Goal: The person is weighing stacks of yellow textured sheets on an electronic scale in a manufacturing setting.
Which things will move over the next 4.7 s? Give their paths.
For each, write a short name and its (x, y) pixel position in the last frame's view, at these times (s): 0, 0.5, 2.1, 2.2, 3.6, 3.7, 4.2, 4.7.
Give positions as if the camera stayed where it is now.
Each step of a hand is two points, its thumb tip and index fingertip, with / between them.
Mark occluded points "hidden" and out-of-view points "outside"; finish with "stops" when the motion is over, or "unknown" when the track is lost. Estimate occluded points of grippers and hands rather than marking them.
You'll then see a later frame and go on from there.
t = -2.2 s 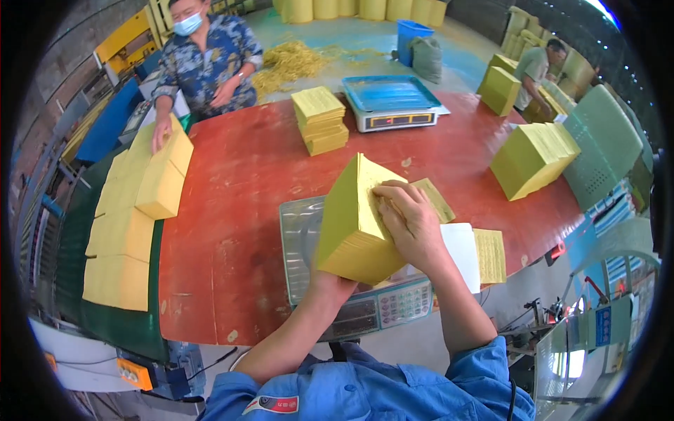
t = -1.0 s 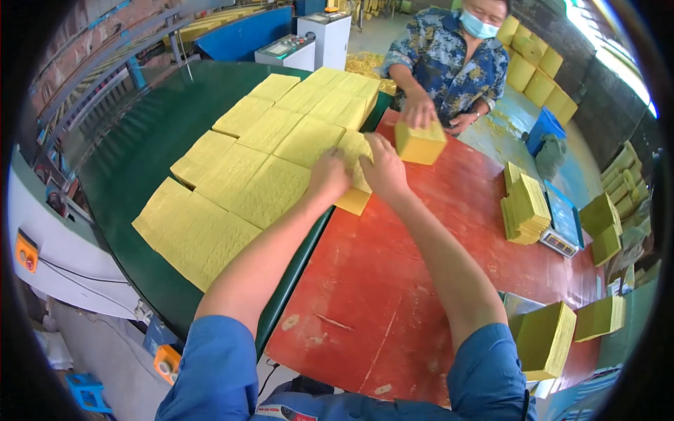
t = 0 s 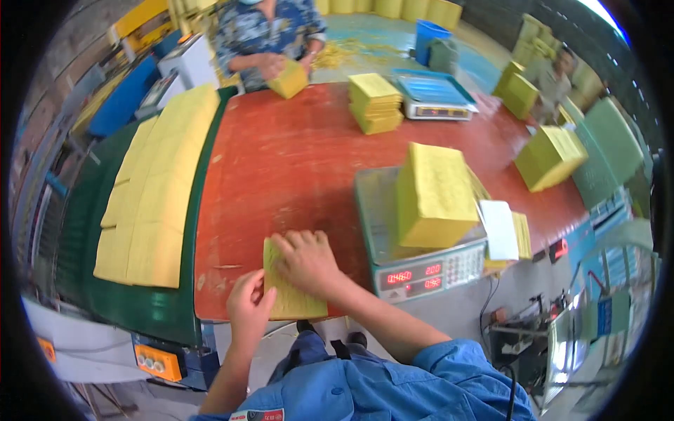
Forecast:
stack of yellow embossed sheets: (434, 197) (434, 197) (434, 197) (434, 197) (429, 228) (431, 222) (425, 207) (425, 207)
stack of yellow embossed sheets: (293, 279) (311, 298) (462, 157) (461, 157) (449, 163) (449, 154) stops
left hand: (275, 291)/(267, 274) (290, 318)/(289, 303) (445, 149)/(437, 157) (443, 149)/(435, 159) (413, 178)/(410, 168) (405, 175)/(405, 165) (368, 218)/(379, 196) (375, 308)/(395, 276)
right hand: (280, 260)/(280, 235) (346, 310)/(346, 288) (495, 179)/(472, 187) (490, 181)/(470, 190) (467, 185)/(449, 178) (463, 179)/(443, 175) (499, 225)/(477, 203) (505, 312)/(494, 280)

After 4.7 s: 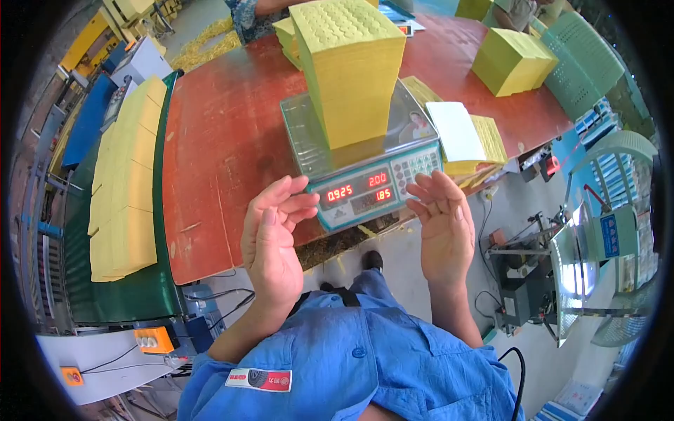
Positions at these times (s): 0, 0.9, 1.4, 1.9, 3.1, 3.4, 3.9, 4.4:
thin bunch of yellow sheets: hidden hidden (342, 18) (338, 12) (497, 139) (482, 138) stops
left hand: (262, 211)/(288, 176) (333, 85)/(334, 53) (342, 58)/(341, 38) (337, 44)/(336, 38) (493, 165)/(487, 142) (492, 174)/(477, 152) (497, 178)/(483, 150) (475, 151)/(480, 133)
right hand: (456, 207)/(435, 170) (459, 171)/(442, 150) (445, 144)/(424, 137) (443, 158)/(424, 149) (505, 153)/(505, 142) (492, 150)/(491, 138) (499, 148)/(500, 134) (477, 142)/(473, 124)

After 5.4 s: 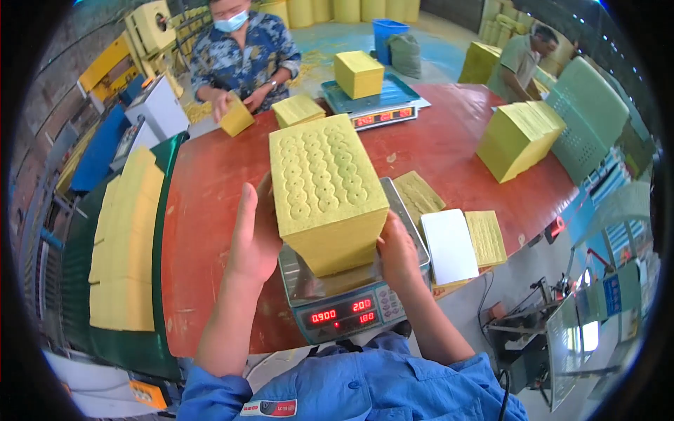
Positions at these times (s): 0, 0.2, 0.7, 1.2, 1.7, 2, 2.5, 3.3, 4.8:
stack of yellow embossed sheets: (337, 258) (337, 265) (342, 263) (356, 282) (464, 221) (492, 170) (481, 178) (487, 164) (487, 164)
stack of yellow embossed sheets: (326, 184) (323, 190) (305, 223) (321, 246) (435, 209) (469, 151) (471, 141) (496, 134) (496, 134)
left hand: (241, 184)/(284, 170) (262, 187)/(294, 177) (275, 211)/(260, 150) (296, 227)/(304, 181) (450, 167)/(422, 114) (466, 126)/(447, 115) (478, 129)/(469, 130) (459, 200)/(430, 173) (130, 309)/(120, 300)
right hand: (390, 222)/(375, 208) (376, 233)/(363, 217) (386, 286)/(380, 272) (378, 290)/(359, 290) (475, 244)/(450, 233) (503, 179)/(483, 178) (499, 187)/(487, 185) (529, 182)/(512, 158) (141, 298)/(131, 284)

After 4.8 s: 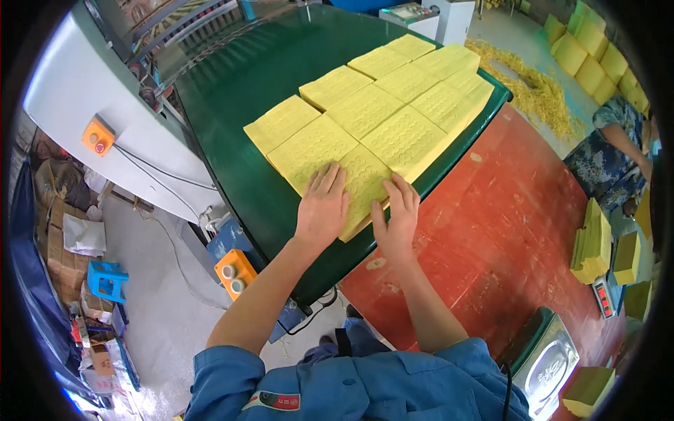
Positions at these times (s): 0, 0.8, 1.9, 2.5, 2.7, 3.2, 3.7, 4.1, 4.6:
stack of yellow embossed sheets: (356, 189) (361, 192) (403, 337) (547, 376) (560, 364) (555, 366) (549, 368) (553, 374) (557, 375)
left hand: (344, 194)/(342, 171) (343, 185)/(343, 168) (389, 353)/(407, 328) (536, 385)/(541, 371) (553, 369)/(553, 364) (524, 394)/(523, 387) (537, 403)/(551, 393) (533, 408)/(555, 394) (414, 180)/(416, 156)
right hand: (377, 204)/(388, 183) (392, 205)/(397, 192) (383, 368)/(392, 353) outside (575, 398)/(585, 390) (563, 384)/(571, 375) (569, 361)/(578, 345) (571, 377)/(588, 357) (463, 208)/(469, 175)

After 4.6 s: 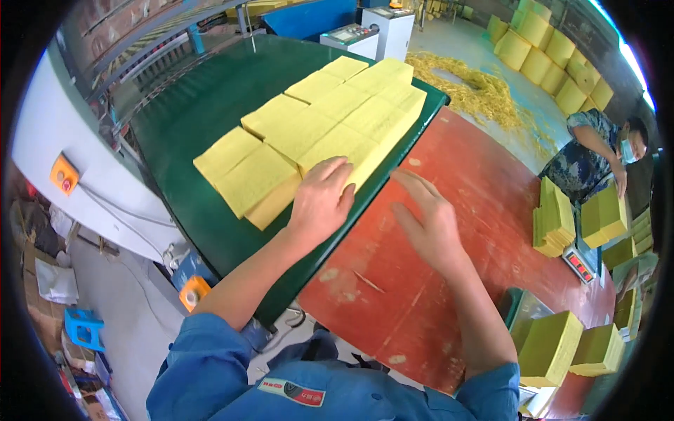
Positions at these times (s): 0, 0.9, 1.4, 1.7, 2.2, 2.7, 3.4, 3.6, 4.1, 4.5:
stack of yellow embossed sheets: (339, 158) (341, 167) (355, 167) (354, 168) (353, 191) (391, 282) (416, 371) (412, 372) (450, 385) (597, 353)
left hand: (353, 189)/(352, 167) (338, 174)/(332, 159) (365, 174)/(355, 142) (363, 177)/(355, 144) (356, 173)/(359, 151) (392, 268)/(386, 241) (405, 368)/(411, 344) (389, 373)/(391, 356) (414, 395)/(419, 366) (595, 347)/(584, 332)
right hand: (401, 208)/(402, 177) (349, 141)/(348, 130) (388, 176)/(388, 166) (386, 180)/(385, 169) (396, 224)/(393, 208) (414, 302)/(418, 284) (422, 387)/(411, 376) (418, 388)/(410, 377) (458, 398)/(455, 381) (588, 360)/(581, 350)

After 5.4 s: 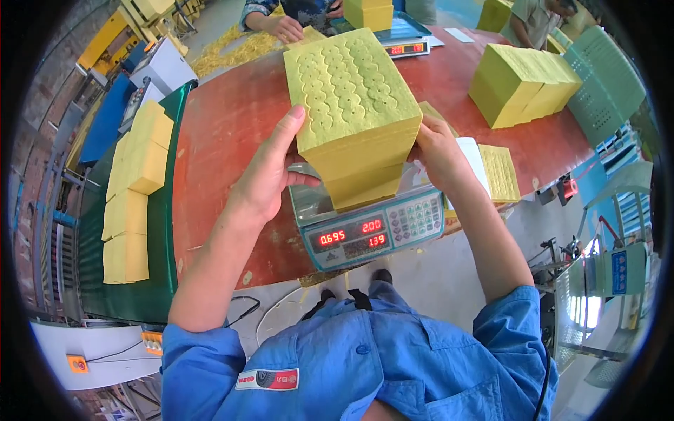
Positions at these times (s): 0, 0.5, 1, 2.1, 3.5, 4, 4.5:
stack of yellow embossed sheets: (363, 187) (364, 186) (358, 162) (358, 148) stops
stack of yellow embossed sheets: (351, 103) (355, 101) (338, 86) (352, 94) stops
thin bunch of yellow sheets: hidden hidden hidden hidden (344, 54) (434, 189) (515, 184)
left hand: (295, 109)/(316, 116) (301, 144)/(314, 127) (295, 125)/(303, 112) (261, 227)/(289, 201) (342, 94)/(343, 87) (421, 261)/(425, 237) (502, 193)/(499, 166)
right hand: (402, 116)/(385, 123) (408, 109)/(385, 107) (387, 98)/(368, 97) (462, 215)/(435, 194) (446, 196)/(426, 194) (463, 221)/(452, 186) (527, 202)/(524, 184)

